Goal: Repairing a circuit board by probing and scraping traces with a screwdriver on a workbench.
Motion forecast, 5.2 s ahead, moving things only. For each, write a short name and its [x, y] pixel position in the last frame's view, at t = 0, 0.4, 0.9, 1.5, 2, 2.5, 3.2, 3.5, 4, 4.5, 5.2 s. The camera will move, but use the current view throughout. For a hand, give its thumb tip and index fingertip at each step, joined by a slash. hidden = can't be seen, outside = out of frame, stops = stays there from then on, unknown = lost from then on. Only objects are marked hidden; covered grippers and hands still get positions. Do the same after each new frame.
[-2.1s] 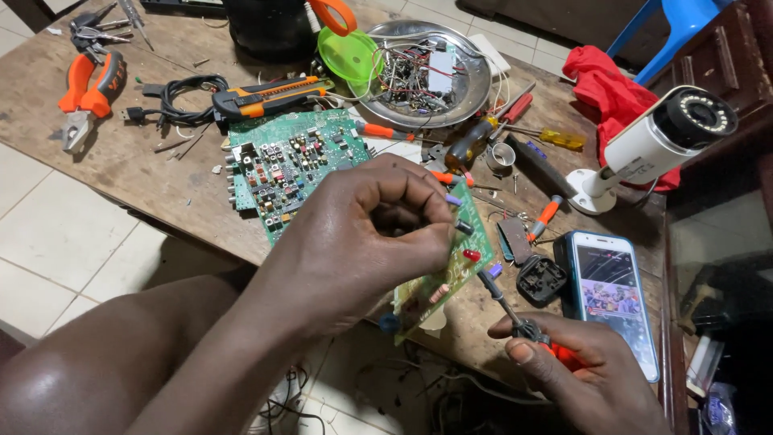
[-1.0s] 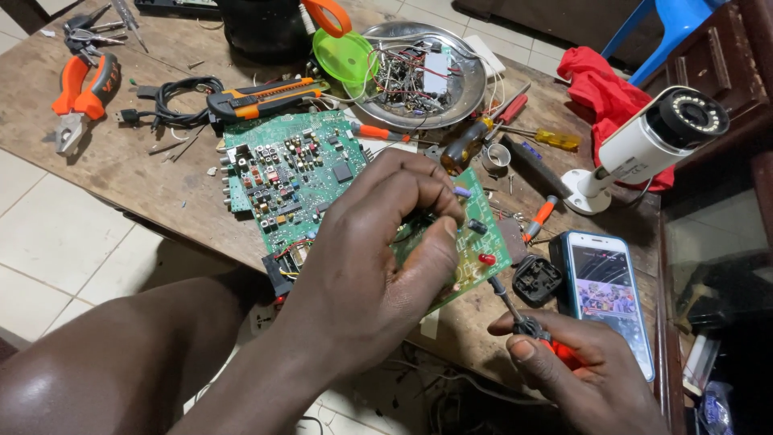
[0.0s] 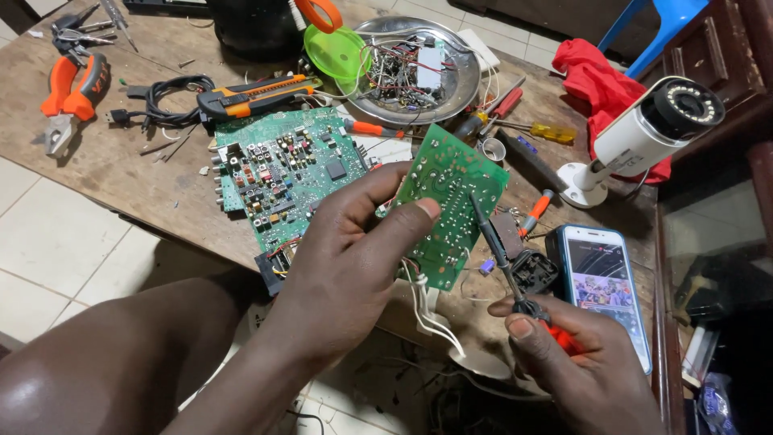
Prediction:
small green circuit board: [447, 205] [449, 207] [449, 203] [445, 203] [444, 207] [443, 210] [485, 208] [466, 209] [446, 213] [447, 207] [447, 206]
left hand: [433, 199]/[465, 190] [439, 203]/[458, 177] [437, 200]/[457, 176] [441, 218]/[448, 172] [439, 227]/[453, 181] [440, 231]/[466, 180] [450, 227]/[456, 232] [450, 226]/[451, 224] [449, 223]/[444, 217] [444, 219]/[436, 214] [444, 219]/[443, 210]
right hand: [515, 323]/[489, 319] [512, 323]/[489, 317] [514, 322]/[488, 319] [506, 327]/[481, 330] [505, 328]/[477, 330] [510, 327]/[480, 330] [521, 326]/[492, 326] [518, 325]/[492, 323] [515, 325]/[488, 323] [509, 324]/[484, 325] [507, 327]/[481, 332]

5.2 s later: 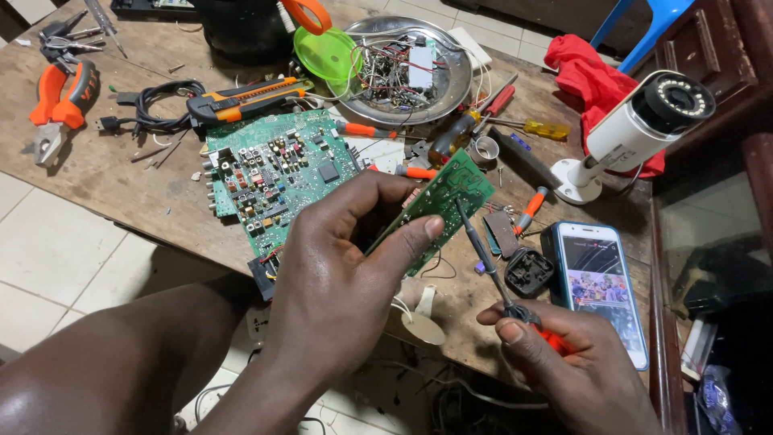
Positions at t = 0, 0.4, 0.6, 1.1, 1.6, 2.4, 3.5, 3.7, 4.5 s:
small green circuit board: [440, 205] [435, 205] [427, 202] [421, 199] [416, 198] [424, 194] [410, 198] [413, 196] [417, 191]
orange-handled soldering iron: [517, 313] [507, 315] [504, 307] [493, 312] [497, 303] [503, 299] [500, 303] stops
left hand: [437, 218]/[436, 209] [435, 221]/[426, 224] [430, 217]/[416, 220] [428, 217]/[416, 206] [419, 216]/[409, 201] [421, 203]/[421, 195] [406, 205]/[401, 203] [412, 208]/[404, 193] [416, 200]/[411, 182]
right hand: [505, 325]/[479, 330] [491, 327]/[468, 322] [483, 317]/[468, 326] [468, 323]/[489, 372] [474, 315]/[486, 294] [480, 309]/[483, 294] [479, 318]/[487, 290] [475, 322]/[478, 308] [475, 326]/[488, 288]

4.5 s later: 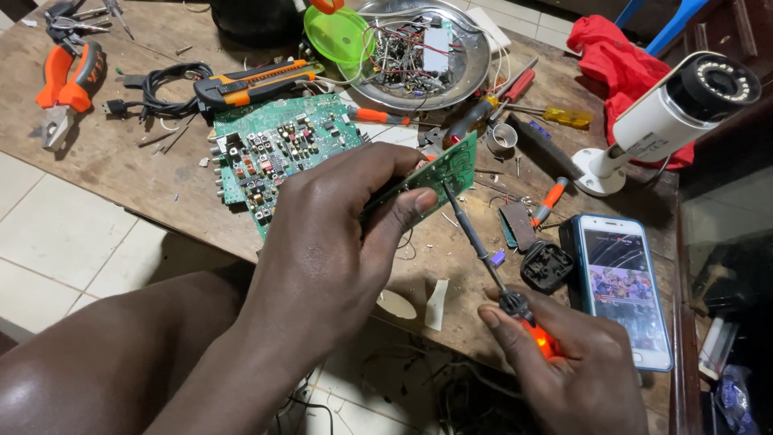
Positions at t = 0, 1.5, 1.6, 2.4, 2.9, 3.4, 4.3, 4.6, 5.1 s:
small green circuit board: [432, 181] [448, 191] [450, 188] [447, 187] [433, 199] [440, 186] [483, 196] [483, 189] [480, 209]
orange-handled soldering iron: [515, 304] [523, 305] [523, 305] [520, 305] [520, 304] [518, 303] [538, 311] [538, 317] [539, 324]
left hand: [431, 190]/[425, 171] [436, 186]/[439, 183] [438, 186]/[440, 188] [436, 191]/[438, 194] [453, 211]/[440, 188] [442, 201]/[433, 187] [484, 251]/[482, 198] [460, 213]/[459, 191] [450, 218]/[466, 210]
right hand: [488, 322]/[502, 283] [498, 316]/[486, 298] [501, 317]/[484, 302] [495, 317]/[485, 337] [493, 313]/[493, 355] [495, 316]/[480, 339] [517, 315]/[506, 347] [515, 327]/[497, 335] [513, 335]/[507, 358]

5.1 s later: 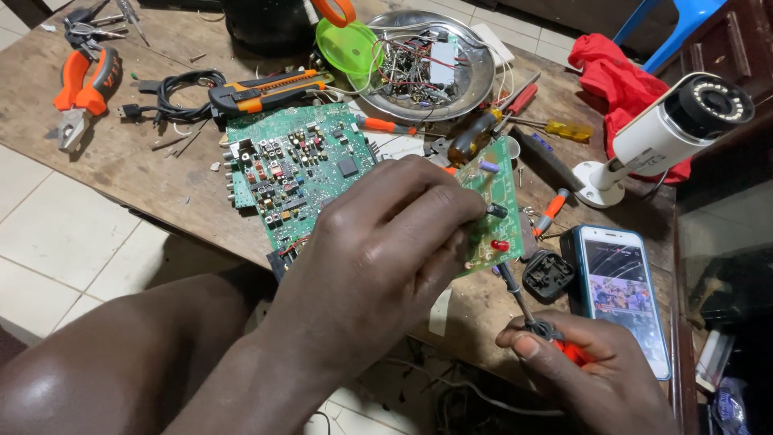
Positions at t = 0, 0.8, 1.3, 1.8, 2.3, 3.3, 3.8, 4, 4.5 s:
small green circuit board: [489, 215] [487, 222] [477, 214] [469, 217] [464, 212] [476, 207] [483, 185] [480, 178] [478, 177]
orange-handled soldering iron: [540, 330] [544, 336] [547, 318] [542, 313] [539, 312] [539, 317] stops
left hand: [460, 222]/[476, 216] [461, 240]/[469, 230] [458, 195]/[481, 182] [433, 186]/[452, 182] [443, 206]/[447, 193] [466, 217]/[466, 203] [459, 207]/[453, 230] [478, 213]/[461, 225] [480, 202]/[459, 232]
right hand: [514, 340]/[508, 363] [526, 350]/[502, 355] [530, 330]/[503, 331] [523, 324]/[504, 346] [519, 324]/[502, 342] [516, 327]/[503, 338] stops

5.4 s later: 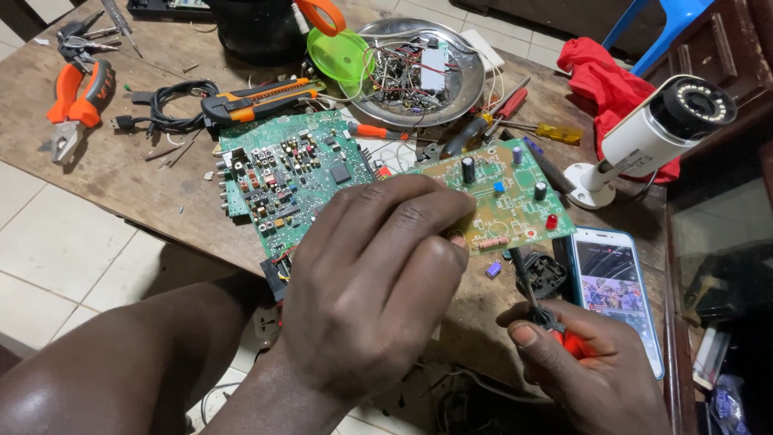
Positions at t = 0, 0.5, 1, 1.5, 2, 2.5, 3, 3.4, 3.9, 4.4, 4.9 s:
small green circuit board: [486, 197] [464, 201] [452, 202] [451, 194] [454, 195] [452, 201] [444, 193] [439, 192] [436, 189] [430, 191] [430, 192]
orange-handled soldering iron: [541, 318] [532, 317] [525, 316] [520, 315] [520, 319] [510, 325] [497, 318] [493, 320] [495, 316] [495, 309] [491, 308]
left hand: [467, 231]/[447, 246] [452, 218]/[416, 182] [435, 203]/[423, 186] [437, 208]/[425, 190] [447, 217]/[441, 202] [441, 226]/[440, 215] [432, 227]/[431, 210] [433, 210]/[421, 201] [432, 210]/[421, 200] [425, 214]/[418, 204] [424, 214]/[419, 202]
right hand: [514, 329]/[507, 344] [503, 322]/[516, 364] [499, 325]/[532, 370] [497, 324]/[528, 372] [505, 326]/[480, 341] [500, 329]/[471, 353] [478, 326]/[471, 356] [484, 325]/[453, 348] [477, 323]/[465, 354] [469, 317]/[467, 312] [465, 317]/[471, 338]

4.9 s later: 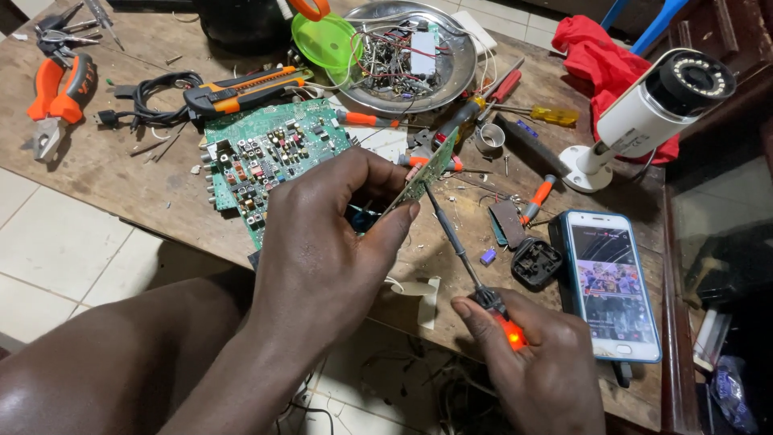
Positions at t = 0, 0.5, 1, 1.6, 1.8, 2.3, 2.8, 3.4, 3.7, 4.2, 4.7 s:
small green circuit board: [419, 181] [417, 184] [419, 182] [418, 181] [419, 181] [421, 182] [428, 184] [466, 185] [475, 184] stops
orange-handled soldering iron: [488, 298] [493, 295] [498, 295] [494, 295] [496, 294] [497, 293] [493, 295] [499, 301] [507, 304] stops
left hand: [414, 203]/[408, 192] [414, 205]/[408, 191] [416, 199]/[410, 189] [414, 199]/[405, 190] [414, 199]/[408, 190] [411, 203]/[410, 191] [416, 207]/[417, 190] [429, 230]/[445, 215] [451, 225]/[459, 235] [460, 223]/[463, 242] [453, 234]/[465, 236]
right hand: [461, 308]/[468, 329] [465, 301]/[494, 328] [468, 296]/[492, 297] [464, 298]/[478, 294] [466, 297]/[485, 307] [467, 296]/[492, 313] [463, 301]/[480, 327] [480, 305]/[494, 342] [483, 308]/[505, 342] [515, 301]/[483, 340] [485, 323]/[495, 339]

